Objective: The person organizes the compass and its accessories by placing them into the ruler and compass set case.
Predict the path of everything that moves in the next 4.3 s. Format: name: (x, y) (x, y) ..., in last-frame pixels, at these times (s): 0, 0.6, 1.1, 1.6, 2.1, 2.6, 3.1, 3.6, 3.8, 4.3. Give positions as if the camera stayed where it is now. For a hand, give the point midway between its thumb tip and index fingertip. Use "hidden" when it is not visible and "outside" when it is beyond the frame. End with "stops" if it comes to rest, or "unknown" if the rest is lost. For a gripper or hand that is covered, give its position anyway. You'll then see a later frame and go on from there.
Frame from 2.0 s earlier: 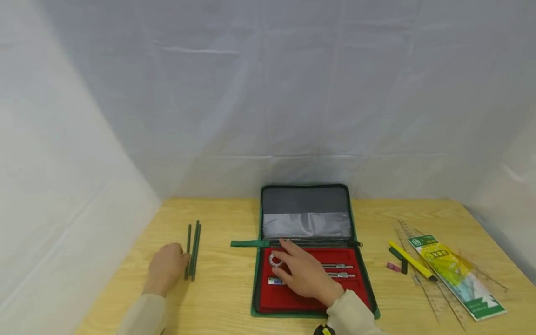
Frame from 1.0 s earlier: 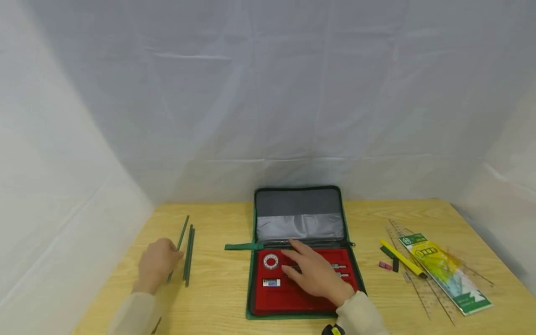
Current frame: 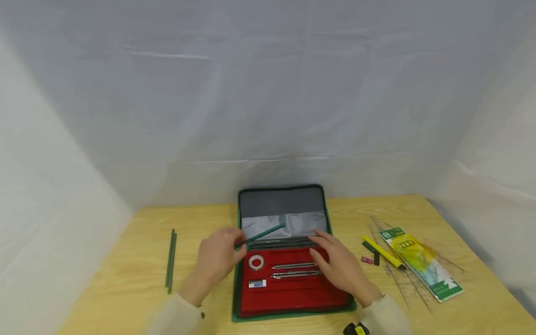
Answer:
green pencil: (256, 237) (287, 258) (294, 279) (298, 289) (300, 290) (296, 290) (293, 290) (282, 296) stops
left hand: (239, 242) (263, 258) (272, 276) (276, 285) (277, 288) (257, 289) (252, 289) (235, 270) (226, 263) (194, 260)
right hand: (301, 241) (318, 246) (321, 253) (322, 259) (315, 287) (317, 286) (317, 287) (314, 269) (310, 265) (292, 263)

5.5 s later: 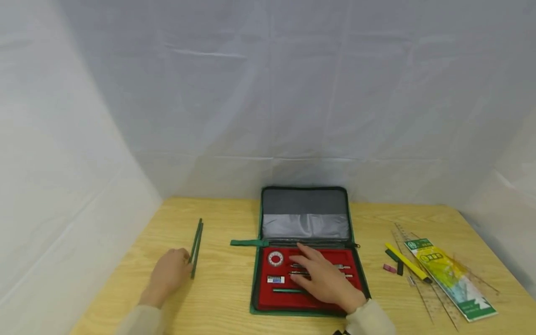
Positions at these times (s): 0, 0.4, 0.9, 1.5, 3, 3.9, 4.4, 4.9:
green pencil: (195, 244) (197, 244) (192, 240) (234, 232) (311, 294) stops
green pencil: (198, 250) (201, 250) (208, 248) stops
left hand: (185, 259) (184, 264) (179, 260) (215, 250) (276, 290) (272, 289) (271, 290) (255, 257)

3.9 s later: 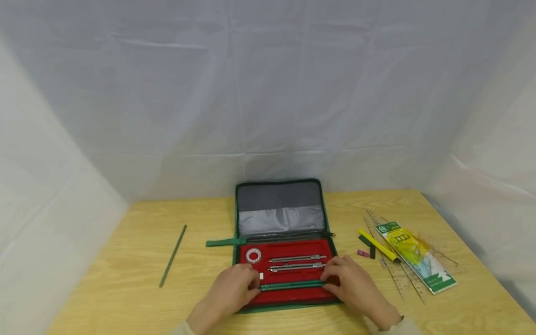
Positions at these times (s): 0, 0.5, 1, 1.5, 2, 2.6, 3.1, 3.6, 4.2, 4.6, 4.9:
green pencil: (173, 256) (173, 256) (173, 256) (173, 256) (173, 256) (173, 256) (157, 255) (159, 254) (201, 237) (255, 235) (277, 248)
left hand: (251, 288) (250, 288) (233, 257) (205, 247) (179, 253) (161, 263) (161, 266) (160, 266) (194, 251) (232, 247) (250, 254)
right hand: (314, 281) (311, 282) (306, 261) (292, 249) (275, 246) (257, 252) (257, 255) (261, 256) (278, 246) (299, 237) (309, 235)

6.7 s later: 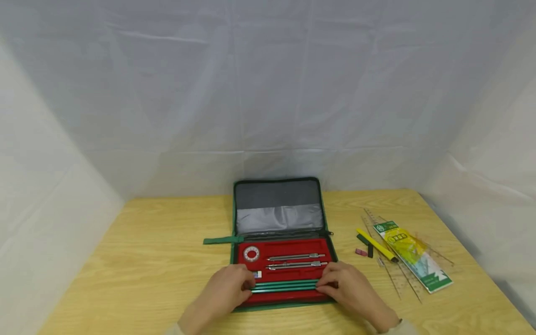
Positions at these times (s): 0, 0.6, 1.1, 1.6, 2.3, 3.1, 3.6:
left hand: (247, 288) (252, 287) (253, 285) (253, 272) (254, 257) (270, 254) (268, 256)
right hand: (308, 285) (309, 284) (309, 284) (314, 270) (341, 243) (360, 249) (361, 254)

